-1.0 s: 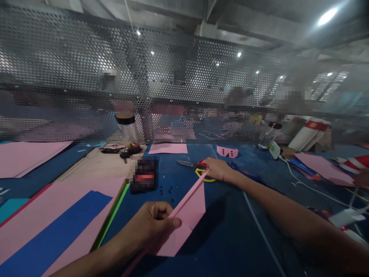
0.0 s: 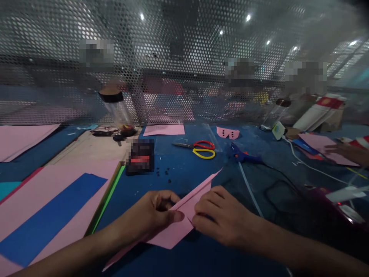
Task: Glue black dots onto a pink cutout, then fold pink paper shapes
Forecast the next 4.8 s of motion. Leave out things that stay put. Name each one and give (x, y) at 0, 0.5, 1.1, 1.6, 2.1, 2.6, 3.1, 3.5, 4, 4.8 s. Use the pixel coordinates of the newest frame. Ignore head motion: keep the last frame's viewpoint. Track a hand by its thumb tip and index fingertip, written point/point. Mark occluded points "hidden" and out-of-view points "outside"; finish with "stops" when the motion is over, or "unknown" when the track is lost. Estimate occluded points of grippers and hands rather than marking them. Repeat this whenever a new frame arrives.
pink folded paper shape: (184, 215) (186, 211) stops
left hand: (186, 215)/(181, 212) (173, 211)/(184, 211) (176, 221)/(175, 235) (178, 217)/(182, 223) (181, 210)/(181, 216) (181, 210)/(183, 215) (179, 211)/(184, 215) (178, 218)/(186, 222) (177, 219)/(186, 222) (176, 223)/(184, 226)

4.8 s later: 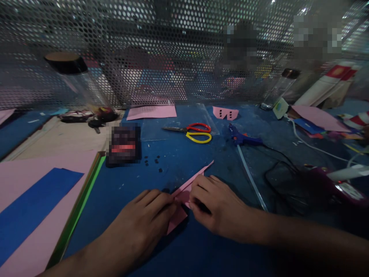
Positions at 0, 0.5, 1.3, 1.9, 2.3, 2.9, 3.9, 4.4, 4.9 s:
right hand: (193, 202)/(193, 205) (193, 201)/(194, 204) (194, 200)/(192, 203) (195, 207)/(184, 207) (199, 209)/(190, 211) (202, 209)/(191, 207) (197, 210)/(183, 206) (198, 209)/(186, 208) (204, 213)/(199, 218)

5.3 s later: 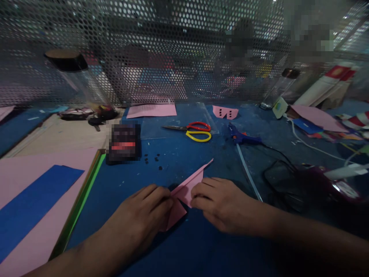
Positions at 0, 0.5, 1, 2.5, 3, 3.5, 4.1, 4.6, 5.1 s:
pink folded paper shape: (182, 197) (184, 197) (184, 195) (193, 200) (189, 200) stops
left hand: (161, 209)/(170, 215) (178, 225)/(179, 208) (170, 212)/(177, 213) (172, 210)/(186, 201) (174, 201)/(178, 202) (173, 196)/(177, 199) stops
right hand: (201, 209)/(193, 208) (200, 189)/(184, 179) (198, 189)/(195, 186) (204, 201)/(208, 204) (192, 197)/(189, 196) (189, 195)/(189, 194) (184, 197)/(189, 192) (185, 198)/(190, 193) (185, 194)/(189, 192)

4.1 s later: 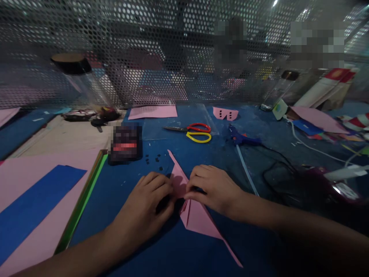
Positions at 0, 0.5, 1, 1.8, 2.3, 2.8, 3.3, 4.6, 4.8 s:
left hand: (174, 195)/(176, 199) (174, 195)/(177, 199) (175, 195)/(177, 199) (174, 196)/(181, 194) (165, 210)/(182, 201) (169, 210)/(182, 201) (169, 207)/(181, 199) (173, 210)/(183, 202) (175, 209)/(184, 202)
right hand: (184, 197)/(189, 192) (185, 198)/(190, 193) (186, 195)/(189, 192) (191, 192)/(189, 191) (188, 192)/(190, 192) (189, 191)/(190, 191) (192, 193)/(189, 189) stops

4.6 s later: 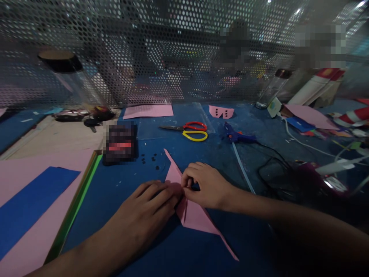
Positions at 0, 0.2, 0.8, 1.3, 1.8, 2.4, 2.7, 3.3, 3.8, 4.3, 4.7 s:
left hand: (170, 209)/(180, 201) (171, 207)/(181, 200) (161, 206)/(179, 200) (158, 206)/(176, 199) (160, 205)/(179, 198) (161, 209)/(182, 205) (162, 214)/(181, 206) (155, 219)/(181, 209) (157, 219)/(179, 207) (159, 213)/(176, 204) (160, 212)/(178, 202)
right hand: (188, 187)/(187, 187) (189, 189)/(185, 188) (189, 189)/(186, 188) (188, 188)/(185, 188) (188, 190)/(186, 188) (188, 192)/(186, 189) (184, 197)/(184, 189) (191, 189)/(186, 188) (190, 179)/(191, 183) (189, 183)/(186, 185) (192, 179)/(185, 181)

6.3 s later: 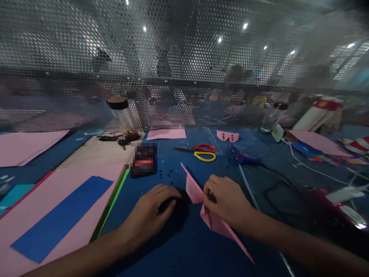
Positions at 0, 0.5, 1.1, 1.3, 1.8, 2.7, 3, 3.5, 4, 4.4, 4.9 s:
pink folded paper shape: (203, 202) (192, 213) (190, 207) (190, 207) (195, 210) (193, 194) (191, 193) (181, 186) (195, 195) (192, 211) (190, 206)
left hand: (174, 199)/(182, 199) (182, 192)/(185, 194) (178, 188)/(178, 194) (179, 188)/(177, 195) (182, 187)/(178, 199) (179, 188)/(175, 200) (178, 185)/(176, 196) (178, 187)/(182, 184) (179, 189)/(186, 188) (182, 193)/(173, 206) (179, 188)/(177, 196)
right hand: (207, 193)/(208, 197) (196, 207)/(197, 209) (197, 204)/(197, 207) (198, 197)/(191, 199) (202, 204)/(193, 203) (202, 188)/(200, 195) (203, 187)/(200, 193) (212, 180)/(203, 178) (203, 189)/(196, 186) (195, 204)/(189, 190) (195, 205)/(189, 201)

